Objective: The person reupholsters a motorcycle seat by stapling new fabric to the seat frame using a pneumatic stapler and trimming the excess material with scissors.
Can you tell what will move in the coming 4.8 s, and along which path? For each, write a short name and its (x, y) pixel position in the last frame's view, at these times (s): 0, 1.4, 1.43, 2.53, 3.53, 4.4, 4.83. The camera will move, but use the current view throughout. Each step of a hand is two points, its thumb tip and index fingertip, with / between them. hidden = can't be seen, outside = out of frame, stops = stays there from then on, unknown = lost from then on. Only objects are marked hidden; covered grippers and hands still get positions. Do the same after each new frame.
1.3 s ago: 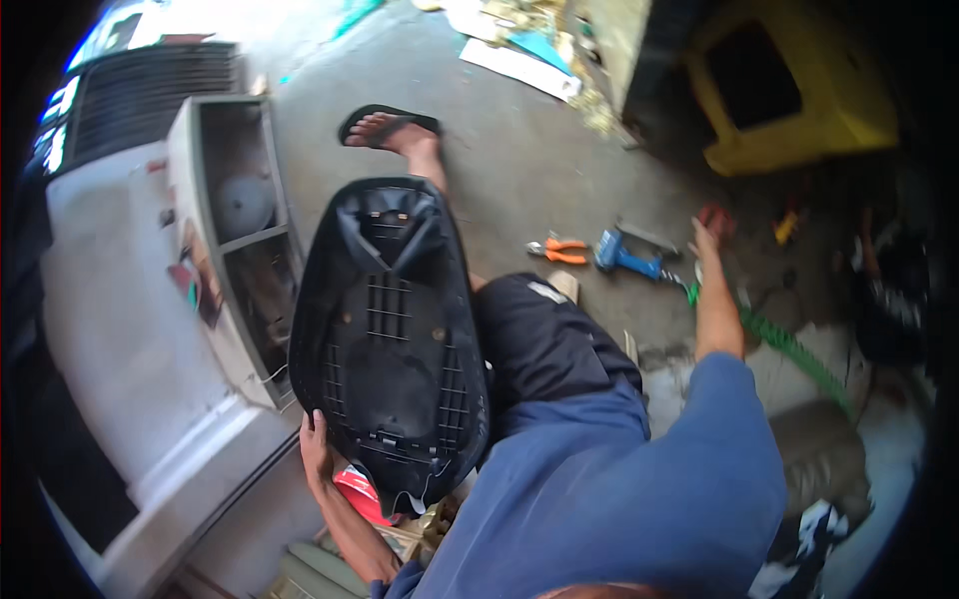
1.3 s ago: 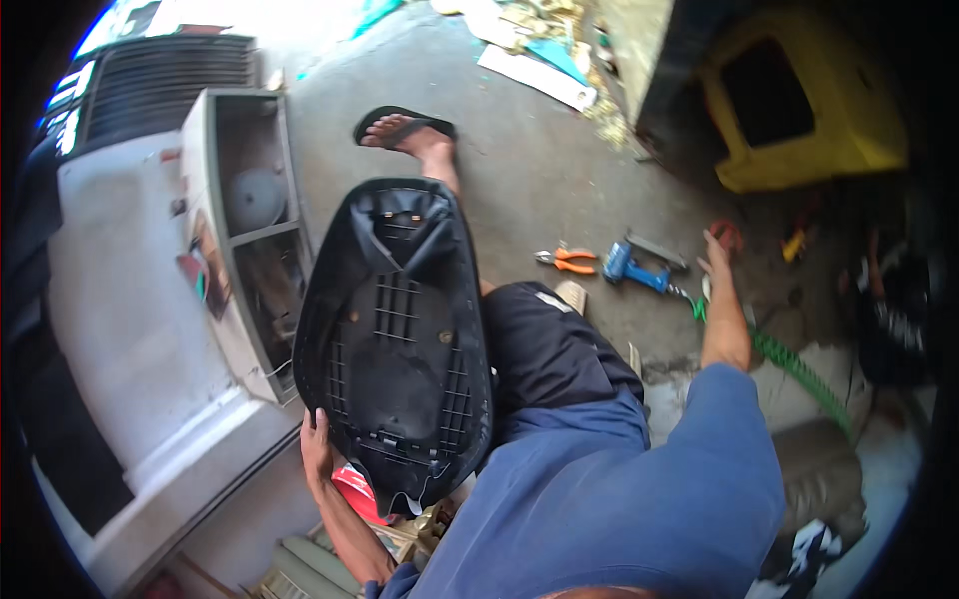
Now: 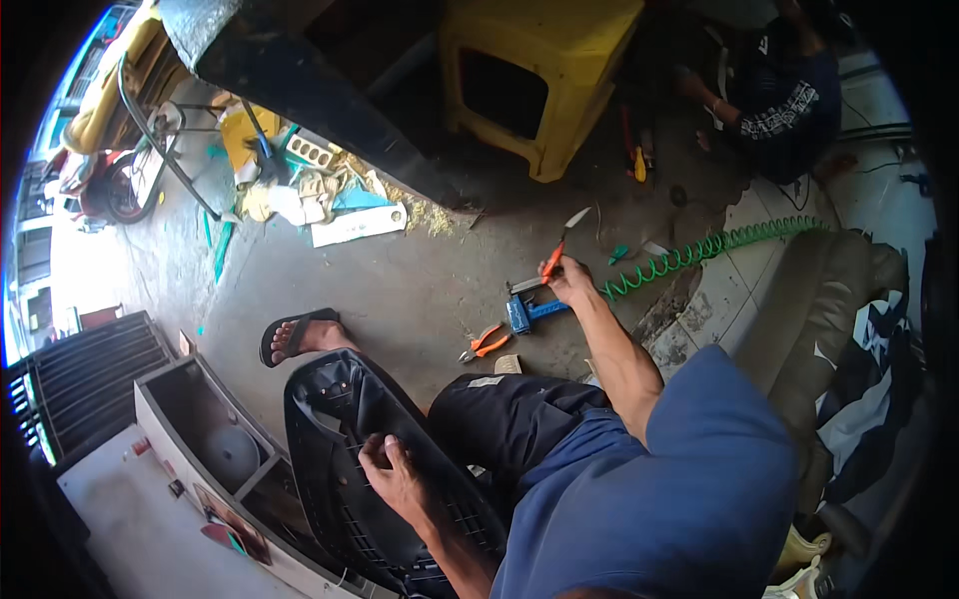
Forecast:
black motorcycle seat: (387, 472) (411, 486) (413, 478) (429, 520) (446, 512) (453, 533) (453, 524)
orange-handled scissors: (560, 249) (501, 461) (500, 463) (469, 403) (487, 400) (506, 420) (502, 418)
left hand: (385, 439)/(381, 437) (332, 410)/(300, 400) (343, 413)/(321, 401) (455, 426)/(445, 426) (499, 444)/(488, 440) (504, 449)/(492, 450) (491, 435)/(481, 430)
right hand: (554, 253)/(555, 254) (525, 424)/(531, 434) (523, 430)/(530, 439) (489, 388)/(493, 356) (503, 354)/(475, 352) (505, 383)/(491, 375) (516, 395)/(494, 367)

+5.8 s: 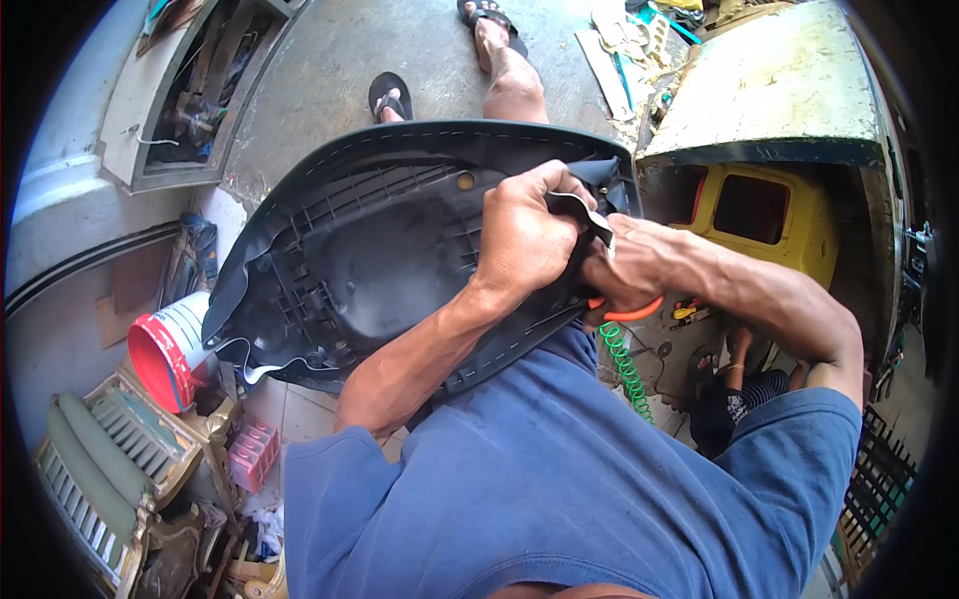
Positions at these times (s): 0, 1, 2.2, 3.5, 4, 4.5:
orange-handled scissors: (607, 305) (518, 355) (677, 247) (675, 234) (662, 230) (657, 225)
triangular black vinyl scrap: (578, 213) (533, 130) (429, 31) stops
left hand: (584, 216)/(583, 207) (534, 133)/(527, 115) (578, 205)/(595, 186) (639, 273)/(651, 260) (627, 300)/(645, 286) (617, 312)/(639, 299)
right hand: (591, 319)/(607, 278) (509, 358)/(525, 335) (672, 260)/(668, 272) (668, 244)/(685, 248) (658, 235)/(692, 232) (648, 228)/(681, 224)

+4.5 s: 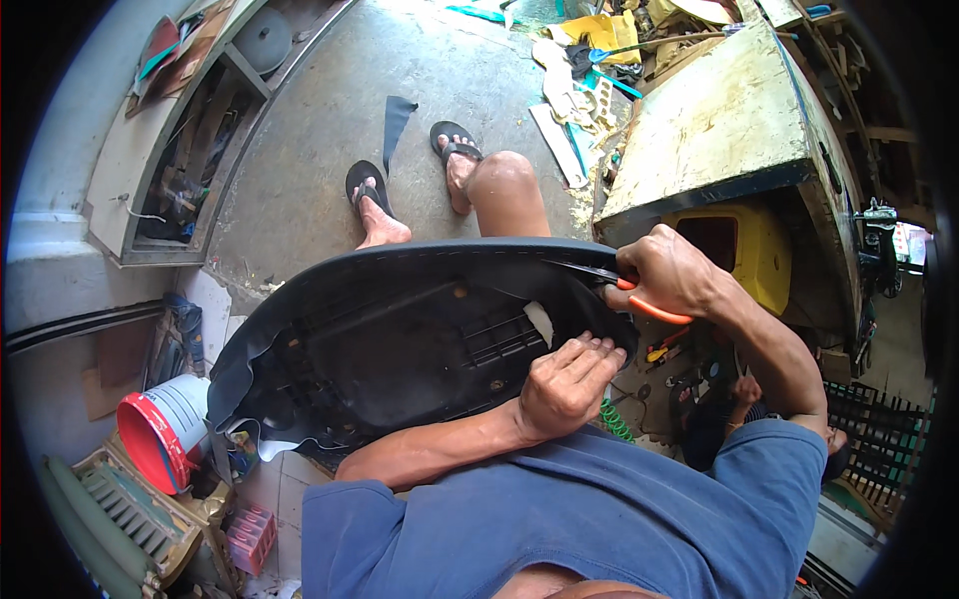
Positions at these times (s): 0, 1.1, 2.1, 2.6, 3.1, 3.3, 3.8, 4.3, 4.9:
black motorcycle seat: (417, 347) (420, 344) (430, 336) (423, 337) (434, 311) (455, 265) (461, 265) stops
orange-handled scissors: (623, 286) (612, 284) (683, 337) (683, 260) (664, 329) (686, 320) (579, 309) (586, 308) (600, 306)
left hand: (599, 365)/(617, 350) (543, 361)/(556, 368) (536, 314)/(553, 304) (192, 419)/(170, 417) (272, 282)/(262, 293) (332, 253)/(308, 274) (472, 368)/(482, 353) (472, 367)/(471, 354) (442, 367)/(456, 355)
right hand: (616, 290)/(643, 281) (593, 297)/(635, 280) (661, 324)/(684, 350) (678, 266)/(679, 252) (657, 329)/(665, 323) (675, 325)/(682, 318) (601, 328)/(611, 303) (607, 322)/(613, 299) (618, 328)/(623, 299)

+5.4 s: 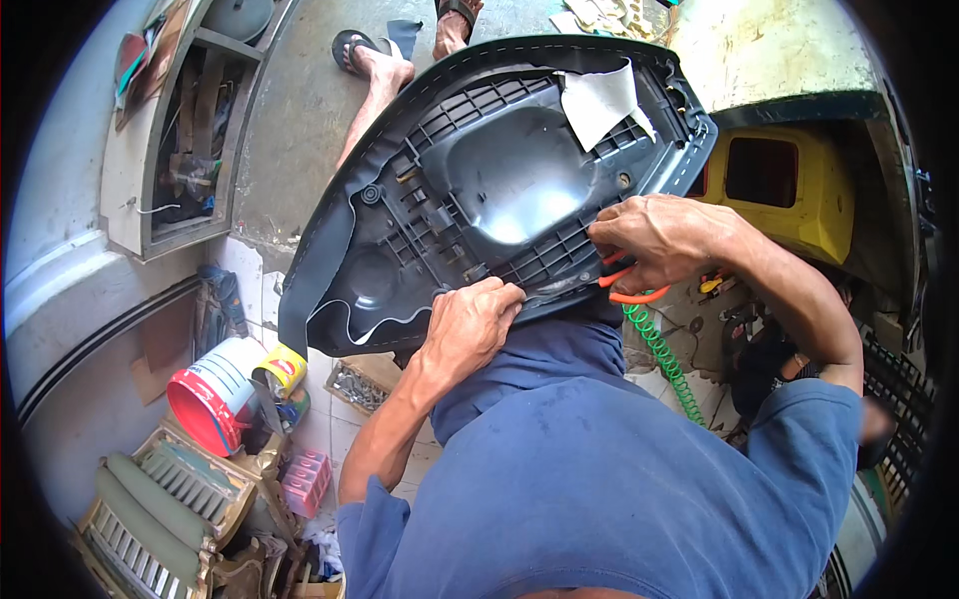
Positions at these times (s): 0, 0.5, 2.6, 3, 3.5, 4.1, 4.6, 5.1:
black motorcycle seat: (494, 195) (493, 200) (467, 196) (472, 193) (470, 195) (462, 197) (445, 210) (426, 219)
orange-handled scissors: (614, 274) (592, 299) (535, 307) (538, 312) (532, 312) (515, 323) (505, 339) hidden
left hand: (513, 306)/(513, 300) (503, 307)/(499, 305) (426, 314)/(433, 309) (470, 313)/(472, 295) (477, 308)/(468, 296) (480, 298)/(473, 287) (477, 264)/(469, 261) (472, 258)/(459, 256)
right hand: (620, 284)/(623, 247) (596, 329)/(603, 278) (547, 332)/(562, 288) (553, 336)/(559, 295) (541, 335)/(544, 289) (514, 342)/(526, 294) (496, 338)/(500, 300) (474, 310)/(463, 279)

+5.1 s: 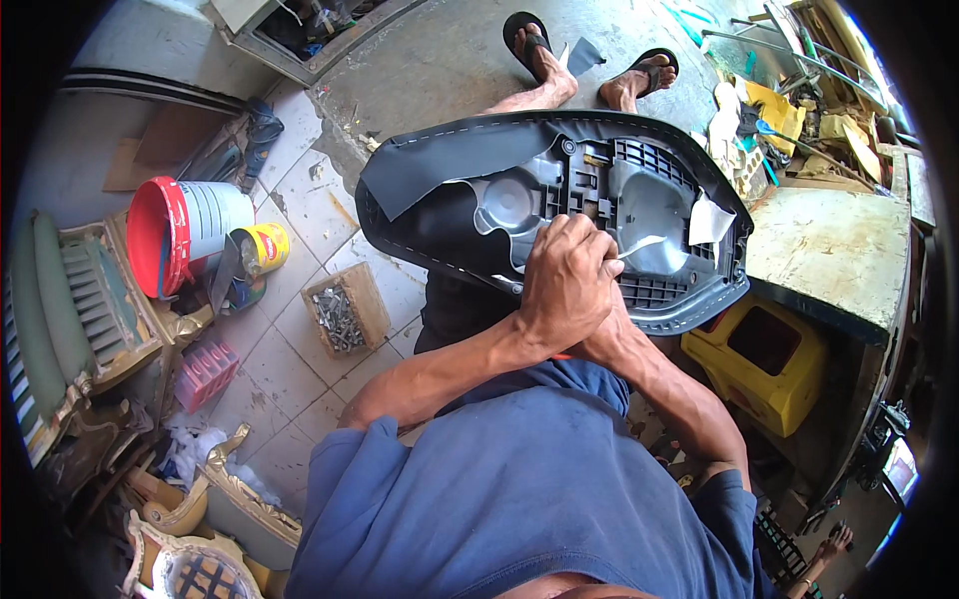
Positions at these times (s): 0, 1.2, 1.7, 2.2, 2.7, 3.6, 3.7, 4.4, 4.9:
black motorcycle seat: (554, 207) (552, 210) (551, 205) (550, 199) (582, 210) (622, 189) (659, 207) (610, 182) (609, 176)
orange-handled scissors: hidden (510, 293) (478, 271) (470, 267) (499, 298) (687, 265) (695, 275) (654, 284) (643, 288)
left hand: (612, 262)/(607, 254) (644, 261)/(635, 252) (662, 254)/(654, 245) (686, 268)/(678, 259) (530, 137)/(504, 72) (554, 236)/(528, 203) (618, 296)/(629, 256) (586, 281)/(580, 268) (618, 287)/(607, 275)
right hand: (548, 304)/(552, 273) (523, 318)/(518, 283) (467, 305)/(503, 266) (454, 289)/(490, 239) (485, 325)/(527, 293) (678, 251)/(674, 256) (683, 266)/(687, 271) (663, 308)/(675, 260) (645, 306)/(625, 252)

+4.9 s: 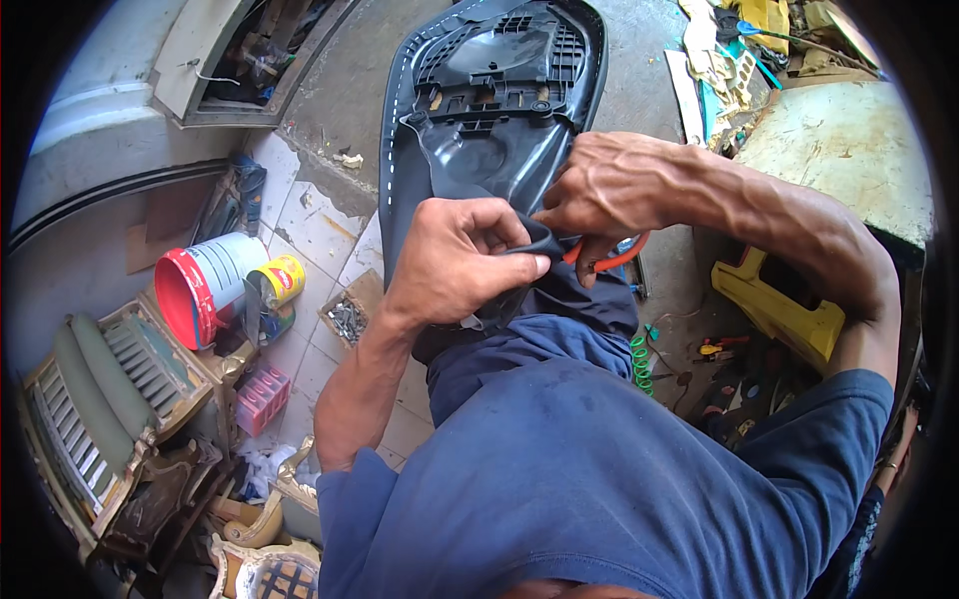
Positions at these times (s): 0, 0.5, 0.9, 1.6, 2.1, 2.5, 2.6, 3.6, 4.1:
black motorcycle seat: (487, 150) (473, 162) (486, 155) (499, 179) (508, 179) (509, 181) (505, 181) (517, 185) (525, 189)
orange-handled scissors: (587, 253) (581, 263) (585, 282) (620, 295) (630, 295) (619, 302) (616, 304) (621, 343) (603, 359)
left hand: (536, 266)/(520, 257) (557, 233)/(539, 226) (592, 182)/(579, 180) (721, 345)/(703, 347) (728, 369)/(715, 374) (735, 388)/(720, 393) (737, 391)/(721, 398) (723, 489)/(708, 492) (716, 529)/(707, 529)
right hand: (594, 273)/(558, 218) (588, 296)/(598, 232) (598, 314)/(597, 255) (634, 316)/(618, 262) (664, 309)/(635, 277) (662, 328)/(638, 299) (646, 322)/(632, 296) (614, 354)/(643, 332) (580, 367)/(624, 336)

